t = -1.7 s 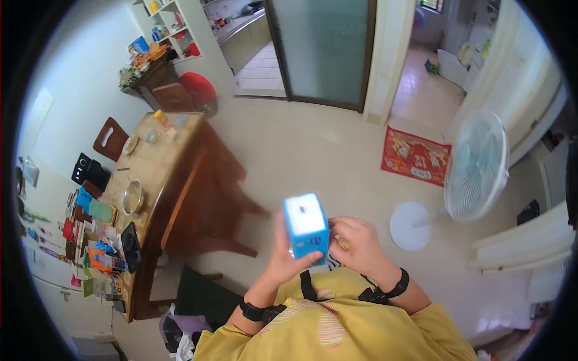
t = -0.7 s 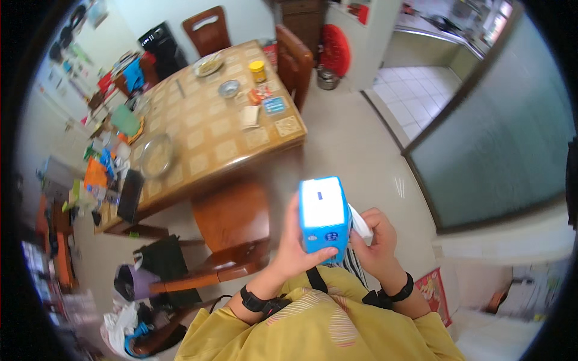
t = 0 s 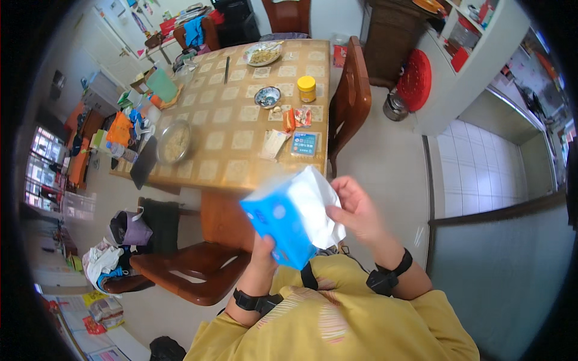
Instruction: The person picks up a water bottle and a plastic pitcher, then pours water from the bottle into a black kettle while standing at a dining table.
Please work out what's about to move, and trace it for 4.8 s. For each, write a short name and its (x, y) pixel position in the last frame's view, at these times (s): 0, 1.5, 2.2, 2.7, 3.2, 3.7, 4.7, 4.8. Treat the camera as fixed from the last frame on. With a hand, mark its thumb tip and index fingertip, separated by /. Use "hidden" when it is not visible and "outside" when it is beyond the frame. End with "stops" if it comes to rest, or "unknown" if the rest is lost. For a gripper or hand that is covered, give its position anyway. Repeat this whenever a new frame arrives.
blue tissue pack: (287, 219) (246, 118) (233, 120) (246, 109) (234, 107) (234, 107) (239, 116) (242, 114)
white tissue sheet: (323, 212) outside (227, 10) hidden hidden hidden hidden hidden
small blue patterned bowl: (267, 97) (267, 97) (267, 97) (267, 97) (275, 100) (293, 93) (287, 88) (287, 88)
left hand: (263, 237)/(279, 204) (228, 116)/(228, 116) (242, 130)/(220, 109) (249, 118)/(236, 88) (273, 114)/(277, 84) (293, 109)/(292, 80) (245, 130)/(226, 111) (245, 131)/(233, 107)
right hand: (329, 207)/(334, 185) (248, 19)/(208, 21) (240, 16)/(190, 27) (224, 16)/(178, 24) (241, 43)/(226, 41) (246, 31)/(234, 25) (225, 46)/(183, 71) (230, 58)/(191, 82)

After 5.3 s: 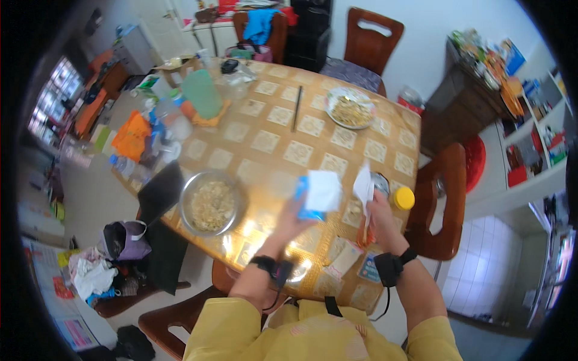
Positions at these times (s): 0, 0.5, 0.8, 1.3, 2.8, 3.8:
blue tissue pack: (317, 195) (339, 195) stops
white tissue sheet: (363, 185) (362, 195) (359, 198) (359, 198) hidden hidden
clear water bottle with white label: (129, 168) (129, 168) (129, 168) (129, 168) (129, 168) (144, 163)
blue bottle cap: (114, 160) (114, 160) (114, 160) (114, 160) (114, 160) (133, 153)
left hand: (314, 221)/(308, 191) (329, 214)/(324, 188) (300, 231)/(312, 230) (342, 282)/(345, 267) outside/(150, 357) (152, 171)/(144, 156)
right hand: (363, 201)/(362, 188) (356, 213)/(369, 189) (331, 275)/(330, 250) (328, 342)/(316, 330) outside outside/(212, 360)

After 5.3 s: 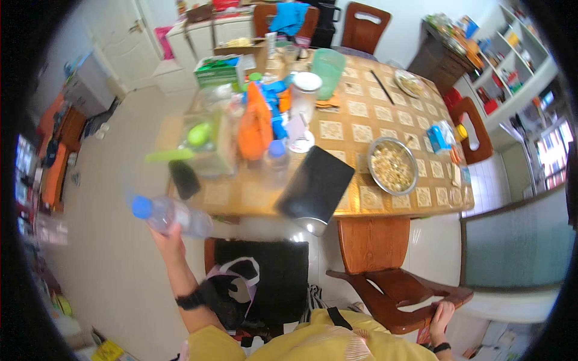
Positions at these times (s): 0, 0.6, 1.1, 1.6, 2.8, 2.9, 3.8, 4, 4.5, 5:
clear water bottle with white label: (173, 218) (348, 120) (355, 123) (355, 123) hidden hidden hidden hidden hidden hidden
clear water bottle with blue cap: (276, 162) (276, 162) (276, 162) (253, 184) outside outside hidden hidden hidden hidden
blue bottle cap: (142, 208) (353, 101) (366, 103) (366, 103) hidden hidden hidden hidden hidden hidden
left hand: (176, 221)/(156, 202) (363, 120)/(344, 101) (308, 149)/(273, 129) (264, 174)/(249, 162) outside outside unknown
right hand: (441, 305)/(438, 307) (436, 311)/(432, 311) (438, 307)/(432, 308) (434, 310)/(431, 307) outside outside unknown

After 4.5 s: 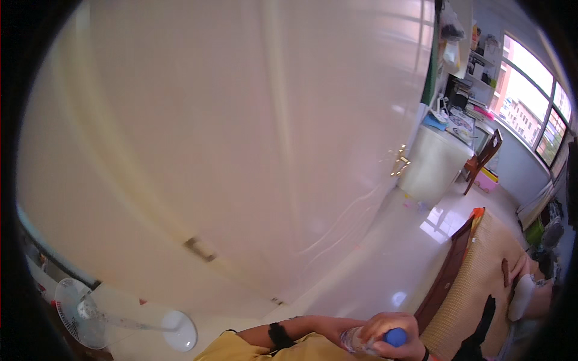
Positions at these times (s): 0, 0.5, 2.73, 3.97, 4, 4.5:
clear water bottle with blue cap: (372, 340) (427, 216) hidden hidden hidden hidden
left hand: (351, 357)/(379, 335) (414, 240)/(422, 217) (397, 325)/(394, 321) outside outside outside
right hand: (379, 347)/(377, 343) (433, 213)/(427, 198) (415, 203)/(417, 203) (249, 324)/(252, 321) (245, 328)/(250, 325) (173, 350)/(177, 349)

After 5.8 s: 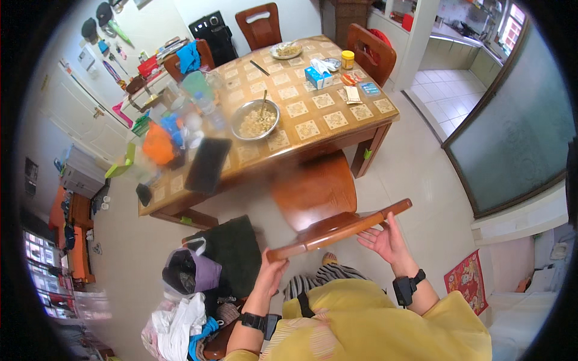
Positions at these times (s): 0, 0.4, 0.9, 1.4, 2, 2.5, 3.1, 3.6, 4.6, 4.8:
clear water bottle with white label: (210, 111) (210, 111) (210, 111) (190, 115) (333, 192) (463, 245) (493, 155) (473, 95) (355, 18) (340, 12)
blue bottle cap: hidden (196, 95) (196, 95) (172, 103) (356, 139) (506, 234) (521, 129) (492, 64) (379, 12) (351, 6)
wooden dining chair: (330, 217) (331, 204) (337, 204) (340, 196) (352, 206) stops
left hand: (282, 262)/(270, 248) (308, 253)/(292, 235) (201, 125)/(190, 120) (194, 115)/(187, 115) (308, 202)/(330, 188) (454, 264)/(466, 240) (490, 149)/(492, 165) (474, 95)/(474, 98) (364, 18)/(350, 21) (347, 10)/(333, 18)
right hand: (393, 212)/(372, 216) (398, 189)/(385, 194) (387, 212)/(405, 209) (375, 213)/(392, 209) (406, 284)/(409, 275) (488, 252)/(497, 232) (510, 152)/(510, 144) (491, 82)/(489, 74) (379, 16)/(379, 14) (349, 8)/(349, 10)

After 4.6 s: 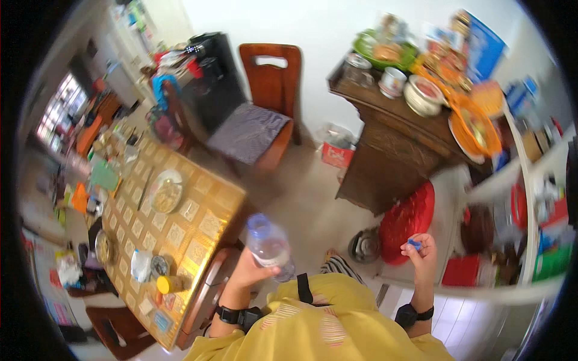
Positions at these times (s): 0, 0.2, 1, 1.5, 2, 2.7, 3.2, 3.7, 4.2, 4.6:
clear water bottle with white label: (269, 248) (219, 222) (198, 226) (182, 193) (190, 199) (194, 185) (160, 130) (165, 142) (184, 149) (182, 155)
blue bottle cap: (415, 244) (355, 178) (250, 151) hidden hidden (164, 108) (148, 148) (150, 154) (142, 159) (142, 159)
purple leaf-patterned seat cushion: (248, 132) (248, 132) (239, 130) (256, 142) (258, 139) (178, 113) hidden hidden hidden hidden
left hand: (280, 271)/(276, 233) (227, 235)/(221, 210) (196, 210)/(195, 227) (178, 178)/(178, 190) (192, 176)/(181, 192) (180, 155)/(176, 200) (150, 105)/(141, 149) (157, 118)/(150, 156) (178, 122)/(167, 165) (170, 130)/(167, 169)
right hand: (410, 245)/(414, 240) (359, 173)/(352, 177) (251, 156)/(254, 155) (265, 151)/(257, 147) (274, 151)/(267, 143) (163, 112)/(171, 108) (155, 150)/(152, 153) (156, 153)/(151, 157) (177, 171)/(180, 177) (172, 189)/(173, 196)

